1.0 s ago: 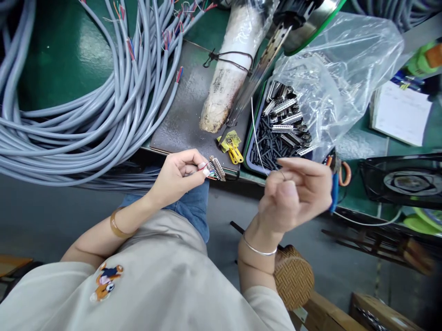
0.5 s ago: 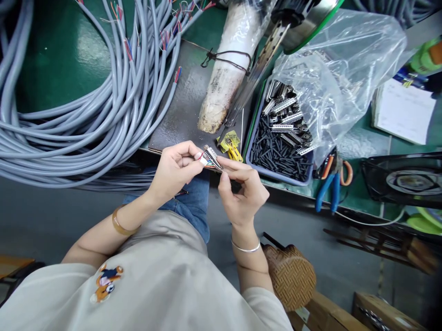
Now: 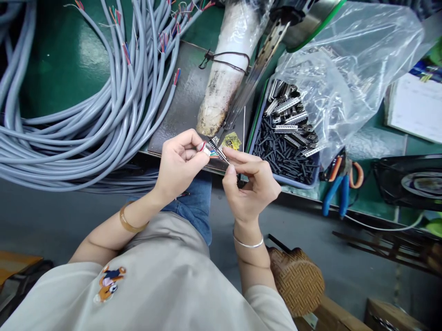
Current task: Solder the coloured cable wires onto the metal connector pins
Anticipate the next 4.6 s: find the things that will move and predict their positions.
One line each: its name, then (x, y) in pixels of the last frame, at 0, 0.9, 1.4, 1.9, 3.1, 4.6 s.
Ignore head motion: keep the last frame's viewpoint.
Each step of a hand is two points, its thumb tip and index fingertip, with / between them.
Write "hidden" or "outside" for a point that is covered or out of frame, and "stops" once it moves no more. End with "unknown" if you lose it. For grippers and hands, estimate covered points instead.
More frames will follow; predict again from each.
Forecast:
grey cable with coloured wires: (204, 152) (202, 156) (202, 154) (202, 155) (203, 165) (199, 157)
left hand: (247, 155)/(238, 156) (247, 159)/(241, 159) (251, 153)/(241, 157) (253, 153)/(242, 157) (253, 166)/(245, 159) (251, 159)/(247, 163)

